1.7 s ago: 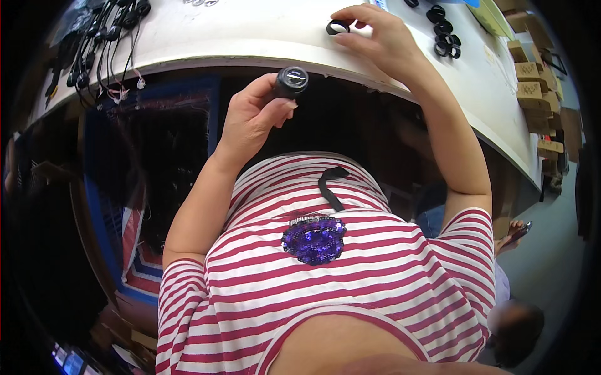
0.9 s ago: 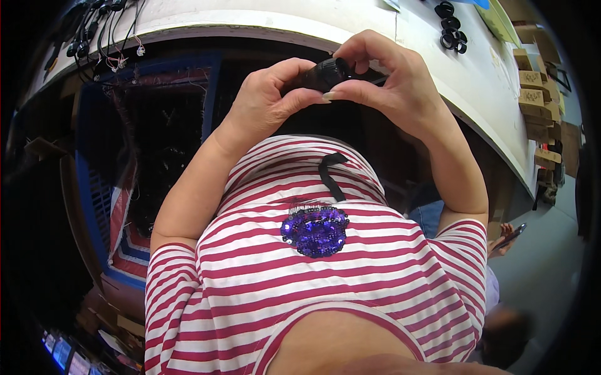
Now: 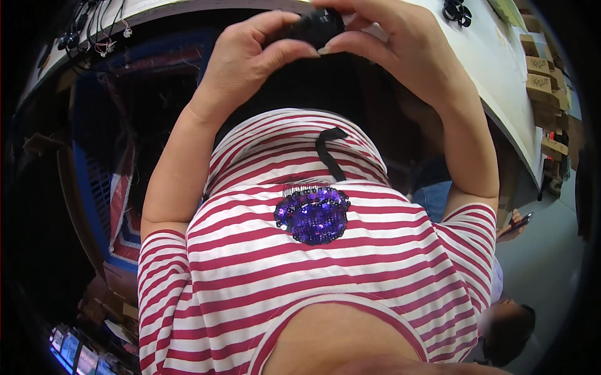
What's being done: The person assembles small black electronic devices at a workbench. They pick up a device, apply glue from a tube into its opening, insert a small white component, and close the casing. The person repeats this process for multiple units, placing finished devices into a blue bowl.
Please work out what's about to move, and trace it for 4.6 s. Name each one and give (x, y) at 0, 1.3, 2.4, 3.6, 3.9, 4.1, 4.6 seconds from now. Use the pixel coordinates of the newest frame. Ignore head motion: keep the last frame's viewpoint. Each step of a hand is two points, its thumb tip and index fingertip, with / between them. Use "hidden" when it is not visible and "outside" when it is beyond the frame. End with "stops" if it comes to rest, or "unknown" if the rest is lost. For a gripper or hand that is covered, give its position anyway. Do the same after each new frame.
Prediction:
black gooseneck lamp with cable: (305, 30) (197, 49) (510, 72) hidden hidden hidden hidden
left hand: (312, 49)/(312, 31) (162, 9)/outside (228, 19)/(233, 1) unknown
right hand: (325, 45)/(336, 14) (283, 76)/(286, 72) (515, 90)/(520, 80) outside outside stops

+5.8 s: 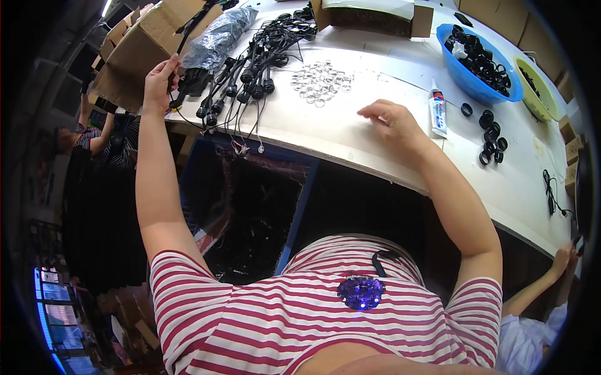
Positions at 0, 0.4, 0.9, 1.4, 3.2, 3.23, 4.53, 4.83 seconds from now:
black gooseneck lamp with cable: (179, 49) (314, 121) (372, 190) (338, 170) (380, 214) (381, 214) (384, 208) (387, 209)
left hand: (175, 55)/(179, 64) (245, 113)/(238, 107) (311, 149)/(345, 138) (283, 148)/(303, 121) (371, 211)/(369, 211) (371, 211)/(370, 211) (377, 204)/(377, 206) (382, 208)/(381, 208)
right hand: (374, 119)/(362, 112) (385, 148)/(382, 112) (406, 222)/(401, 229) (380, 218)/(377, 213) (383, 213)/(383, 213) (385, 213)/(384, 213) (390, 210)/(388, 205) (391, 208)/(389, 198)

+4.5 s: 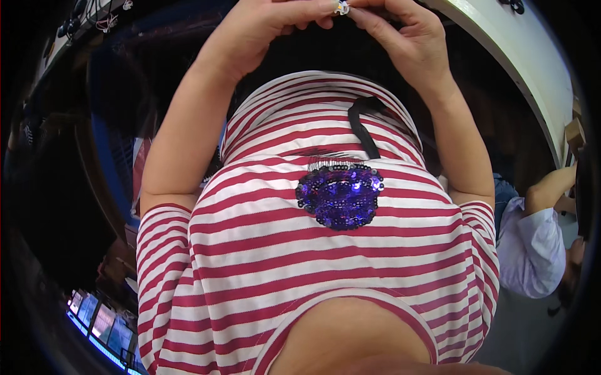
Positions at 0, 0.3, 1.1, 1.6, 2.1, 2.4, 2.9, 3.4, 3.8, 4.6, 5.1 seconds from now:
black gooseneck lamp with cable: (346, 11) (351, 13) (360, 9) (350, 7) (395, 8) outside (288, 3) outside outside (305, 13) (308, 8)
white glue tube: hidden hidden hidden hidden hidden hidden hidden hidden (374, 14) (365, 41) (378, 32)
left hand: (331, 4)/(331, 11) (342, 10)/(339, 13) (348, 10)/(349, 9) outside/(343, 5) (396, 39)/outside (392, 2)/outside (329, 10)/(319, 6) outside (356, 12)/outside (354, 30)/(350, 18) (358, 34)/(351, 14)
right hand: (357, 14)/(353, 7) (358, 11)/outside (373, 17)/(374, 5) (363, 19)/(359, 8) outside (424, 12)/(430, 1) unknown

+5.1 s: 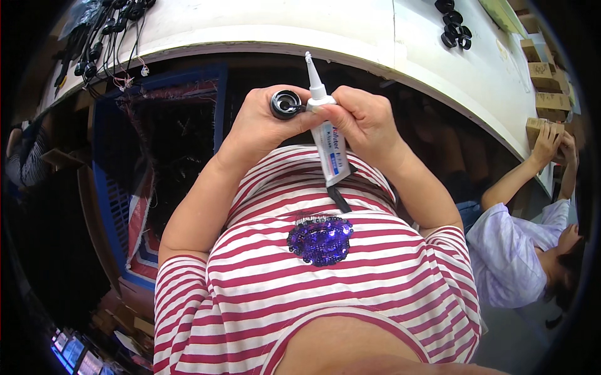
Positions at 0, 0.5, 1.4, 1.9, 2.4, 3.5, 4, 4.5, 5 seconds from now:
black gooseneck lamp with cable: (285, 104) (283, 97) (278, 99) (278, 82) (301, 88) (292, 73) (290, 73) (278, 98) (264, 75)
white glue tube: (328, 134) (394, 119) (363, 137) (384, 115) outside outside stops
left hand: (322, 123)/(317, 105) (305, 109)/(309, 95) (300, 114)/(306, 98) (307, 104)/(306, 85) (315, 113)/(323, 72) (316, 82)/(311, 28) (299, 89)/(302, 45) (282, 110)/(288, 91) (265, 92)/(285, 73)
right hand: (320, 110)/(333, 115) (363, 78)/(384, 129) (311, 98)/(315, 131) (343, 66)/(344, 102) outside (287, 137)/(287, 138) (298, 139)/(298, 133) outside outside

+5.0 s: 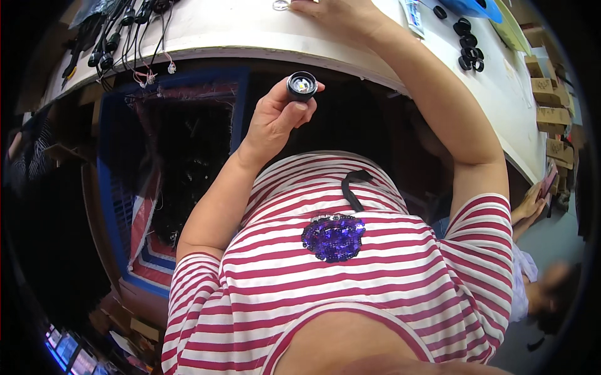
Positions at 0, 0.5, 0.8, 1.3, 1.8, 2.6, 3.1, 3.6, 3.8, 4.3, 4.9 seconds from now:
black gooseneck lamp with cable: (301, 86) (303, 80) (312, 76) (354, 91) (373, 98) (362, 92) (375, 106) (369, 112) (378, 126) (379, 128) (378, 113)
small clear lens: (281, 5) outside (305, 5) (364, 87) (368, 94) (358, 88) (379, 101) hidden hidden hidden hidden
black plastic ring cap: hidden hidden hidden hidden hidden (462, 58) (396, 100) (380, 105) (396, 119) (400, 117) (389, 103)
left hand: (305, 104)/(319, 86) (306, 101)/(321, 83) (318, 93)/(321, 76) (350, 108)/(357, 90) (367, 115)/(371, 96) (359, 112)/(369, 94) (371, 124)/(376, 107) (374, 126)/(372, 109) (380, 136)/(381, 114) (384, 134)/(382, 114) (378, 122)/(377, 105)
right hand: (297, 7)/outside (286, 7)/(292, 1) (315, 18)/(314, 9) (374, 96)/(363, 76) (412, 103)/(408, 78) (449, 61)/(449, 60) (404, 115)/(398, 84) (387, 121)/(383, 89) (398, 136)/(389, 102) (396, 130)/(400, 103) (391, 113)/(398, 96)

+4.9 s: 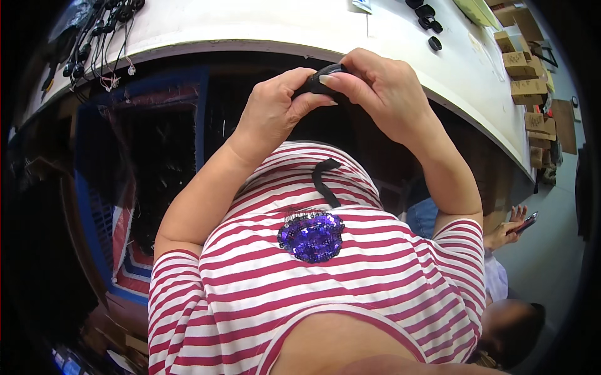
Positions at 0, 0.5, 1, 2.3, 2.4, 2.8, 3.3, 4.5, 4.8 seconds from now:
black gooseneck lamp with cable: (315, 82) (298, 78) (548, 116) (494, 77) (494, 77) (494, 77) (494, 77) (494, 77) hidden
black plastic ring cap: (332, 75) (251, 0) hidden hidden hidden hidden hidden hidden hidden
black gooseneck lamp with cable: hidden hidden hidden hidden (113, 4) (93, 20) outside outside outside
left hand: (324, 97)/(323, 81) (238, 15)/(286, 12) (274, 45)/(294, 37) outside outside/(112, 2) (91, 11)/(98, 7) unknown
right hand: (333, 83)/(343, 69) (298, 114)/(294, 96) unknown

